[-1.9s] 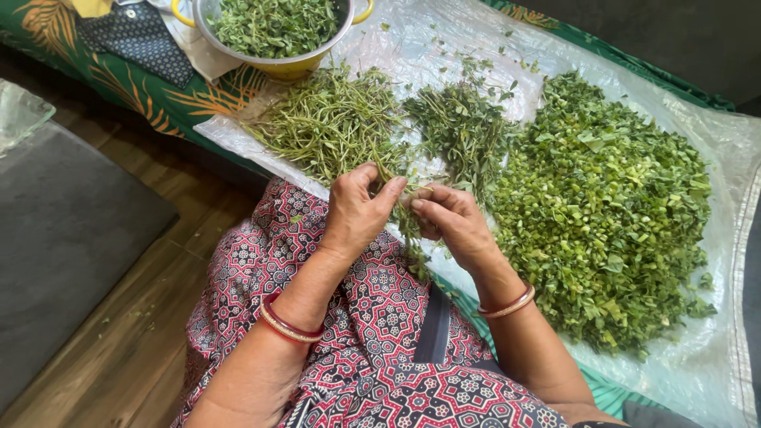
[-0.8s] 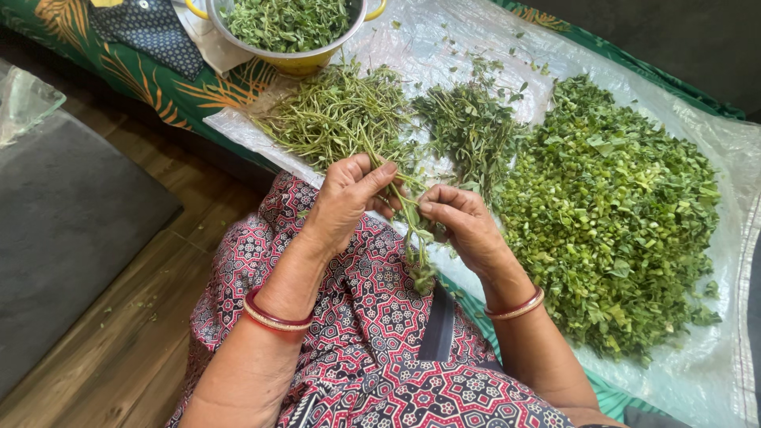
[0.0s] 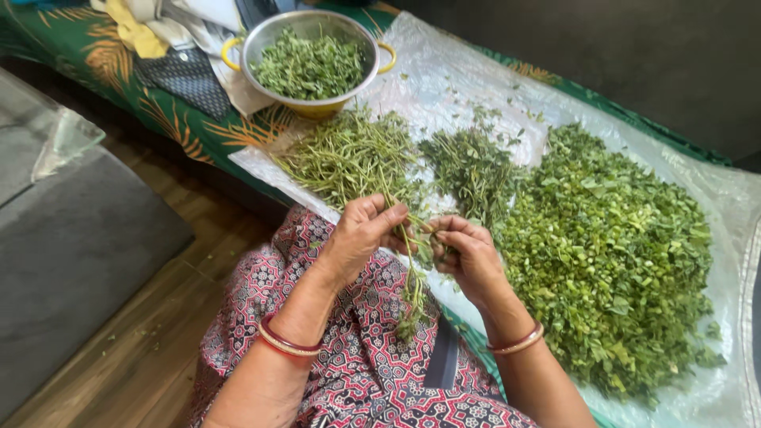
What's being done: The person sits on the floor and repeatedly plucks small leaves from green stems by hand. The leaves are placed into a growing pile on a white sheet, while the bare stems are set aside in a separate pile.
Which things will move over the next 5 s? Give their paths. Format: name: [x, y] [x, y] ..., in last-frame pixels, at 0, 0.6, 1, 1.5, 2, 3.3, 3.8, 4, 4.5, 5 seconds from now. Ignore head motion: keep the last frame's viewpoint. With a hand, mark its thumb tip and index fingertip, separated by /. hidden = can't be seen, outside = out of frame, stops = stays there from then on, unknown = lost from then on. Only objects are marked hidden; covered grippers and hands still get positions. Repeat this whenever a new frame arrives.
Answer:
bunch of long leafy green stems: [404, 235] [399, 223] [394, 216] [395, 225] [391, 228] [390, 225] [372, 215] [375, 218] [374, 215] [371, 150]
handful of plucked green leaves: hidden hidden hidden hidden hidden [455, 260] [448, 273] [448, 262] [440, 276] [479, 279]
left hand: [402, 206]/[407, 219] [390, 191]/[396, 203] [384, 188]/[390, 199] [374, 188]/[378, 200] [383, 194]/[381, 206] [375, 193]/[371, 209] [360, 189]/[363, 199] [367, 194]/[367, 207] [367, 190]/[367, 201] [383, 144]/[350, 124]
right hand: [442, 235]/[432, 230] [430, 227]/[424, 225] [435, 220]/[434, 223] [419, 251]/[414, 243] [415, 251]/[411, 240] [443, 240]/[429, 241] [439, 255]/[436, 252] [449, 248]/[442, 250] [433, 261]/[430, 265] [489, 271]/[482, 265]

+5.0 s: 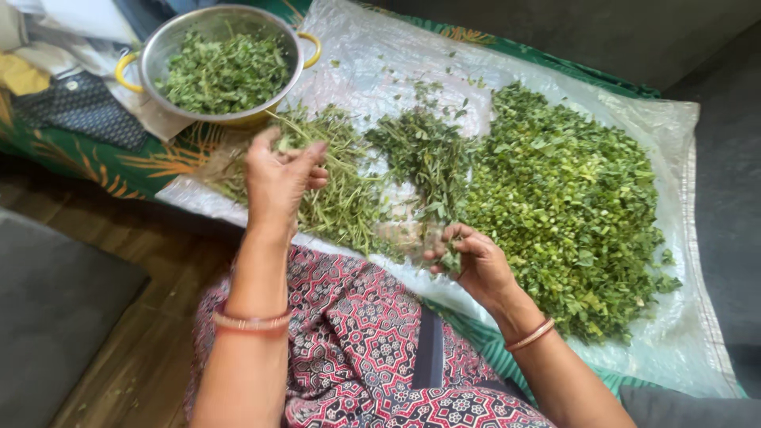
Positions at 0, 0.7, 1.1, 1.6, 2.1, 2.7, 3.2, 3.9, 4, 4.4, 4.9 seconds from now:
small leafy green sprig: hidden hidden hidden [452, 210] [445, 196] [419, 201] [398, 210] [459, 198] [447, 201] [394, 199] [394, 218]
handful of plucked green leaves: [449, 256] hidden hidden hidden [486, 207] [455, 227] [438, 237] [466, 221] [459, 228] [434, 236] [427, 228]
left hand: [322, 137]/[283, 120] [348, 182]/[338, 172] [358, 192]/[346, 179] [379, 201]/[368, 190] [393, 216]/[383, 207] [406, 214]/[416, 215] [365, 190]/[379, 191] [400, 228]/[379, 188] [419, 242]/[390, 199] [372, 193]/[376, 196] [387, 213]/[380, 217]
right hand: [458, 245]/[450, 241] [463, 201]/[464, 198] [449, 182]/[448, 182] [455, 171]/[468, 182] [476, 168]/[469, 175] [445, 201]/[436, 200] [429, 211]/[418, 212] [458, 195]/[451, 191] [450, 201]/[444, 195] [422, 210]/[418, 196] [400, 227]/[401, 214]

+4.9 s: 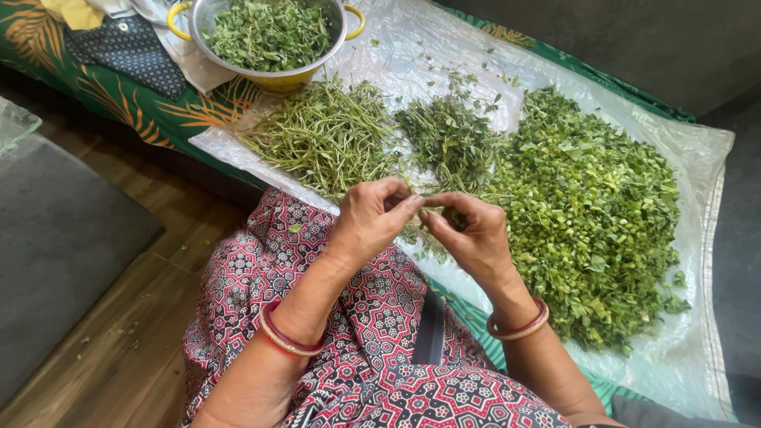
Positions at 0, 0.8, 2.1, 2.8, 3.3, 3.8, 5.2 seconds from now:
small leafy green sprig: [422, 204] [418, 222] hidden hidden hidden hidden hidden
thin leafy green sprig: hidden hidden [452, 225] [462, 205] [428, 233] [440, 218] [431, 221]
handful of plucked green leaves: [454, 219] [443, 238] hidden hidden [461, 245] hidden hidden
left hand: [417, 199]/[408, 202] [411, 194]/[403, 206] [385, 170]/[379, 193] [436, 217]/[432, 218] [432, 203]/[429, 210] [432, 220]/[433, 223] [425, 213]/[420, 220]
right hand: [427, 215]/[430, 203] [444, 213]/[426, 218] [466, 214]/[458, 202] [490, 203]/[488, 201] [436, 252]/[433, 246] [527, 193]/[514, 184] [441, 226]/[427, 223]

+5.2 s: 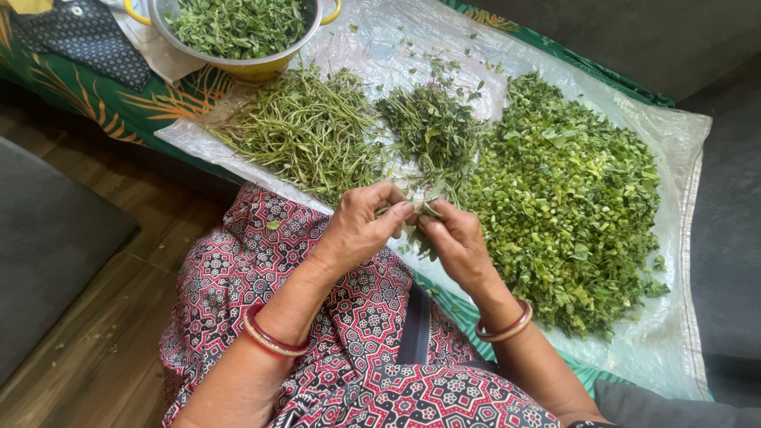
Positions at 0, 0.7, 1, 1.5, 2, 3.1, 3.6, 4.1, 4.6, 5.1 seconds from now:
thin leafy green sprig: [415, 214] [396, 203] [343, 193] [316, 168] [350, 180] [383, 192] [384, 210] [384, 200] hidden hidden
left hand: [409, 206]/[404, 213] [396, 205]/[394, 213] [339, 161]/[344, 177] [293, 147]/[310, 133] [341, 165]/[357, 143] [382, 197]/[384, 205] [380, 202]/[383, 206] [380, 194]/[374, 191] [364, 191]/[337, 123] [404, 201]/[398, 178]
right hand: [426, 219]/[412, 216] [408, 205]/[408, 208] [374, 43]/[376, 54] outside [354, 188]/[358, 178] [389, 185]/[382, 176] [445, 154]/[447, 162] [391, 190]/[396, 195] [469, 185]/[463, 187] [473, 187]/[468, 190]

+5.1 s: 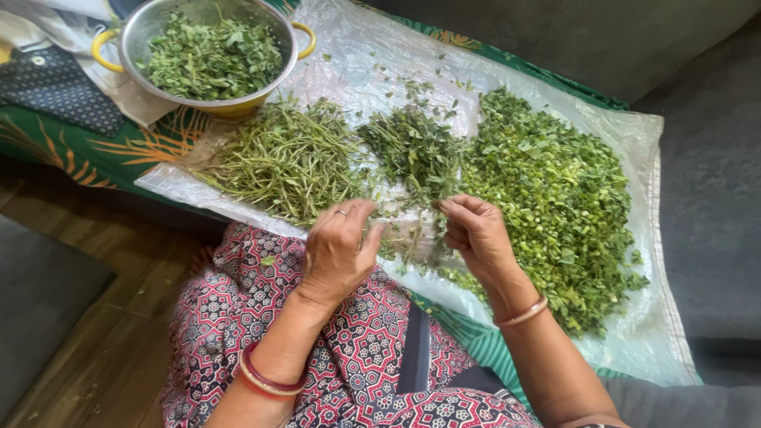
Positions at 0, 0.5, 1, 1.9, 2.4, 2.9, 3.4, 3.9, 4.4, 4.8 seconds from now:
short leafy green sprig: [436, 214] [402, 233] [383, 241] [440, 213] [400, 247] [335, 208] [373, 221] [379, 238] [374, 232] hidden
left hand: [381, 226]/[374, 203] [386, 229]/[388, 234] [372, 240]/[367, 243] [357, 224]/[343, 189] [373, 209]/[387, 214] [317, 188]/[342, 185] [372, 217]/[391, 188] [378, 231]/[374, 235] [371, 237]/[363, 237] [292, 148]/[314, 169]
right hand: [447, 205]/[443, 208] [412, 233]/[408, 218] [395, 245]/[389, 243] [453, 214]/[453, 215] [421, 261]/[421, 258] [441, 231]/[443, 233] [384, 222]/[381, 222] [383, 243]/[384, 238] [378, 247]/[380, 242] [453, 231]/[444, 229]

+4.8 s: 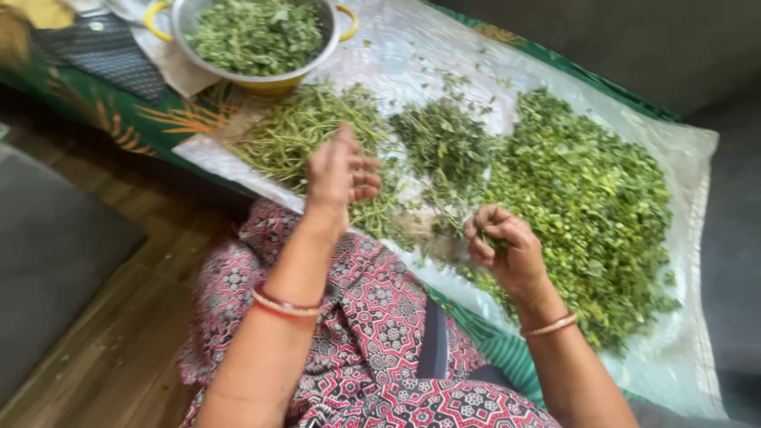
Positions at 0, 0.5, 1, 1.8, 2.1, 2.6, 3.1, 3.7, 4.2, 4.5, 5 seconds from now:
long leafy green sprig: hidden [451, 206] [453, 215] [456, 230] [465, 241] [365, 194] [425, 206] [414, 238] [405, 229] [389, 211] hidden
left hand: [344, 128]/[360, 151] [416, 202]/[419, 211] [432, 243]/[426, 240] [434, 251]/[422, 261] [431, 262]/[415, 273] [366, 171]/[373, 186] [425, 216]/[431, 229] [413, 206]/[428, 200] [408, 210]/[423, 201] [370, 184]/[388, 196] [375, 183]/[387, 195]
right hand: [491, 226]/[482, 224] [467, 218]/[466, 218] [462, 226]/[458, 219] [446, 241]/[451, 234] [510, 207]/[522, 213] [615, 196]/[618, 186] [436, 197]/[430, 188] [416, 216]/[411, 213] [406, 228]/[402, 229] [423, 201]/[416, 197] outside

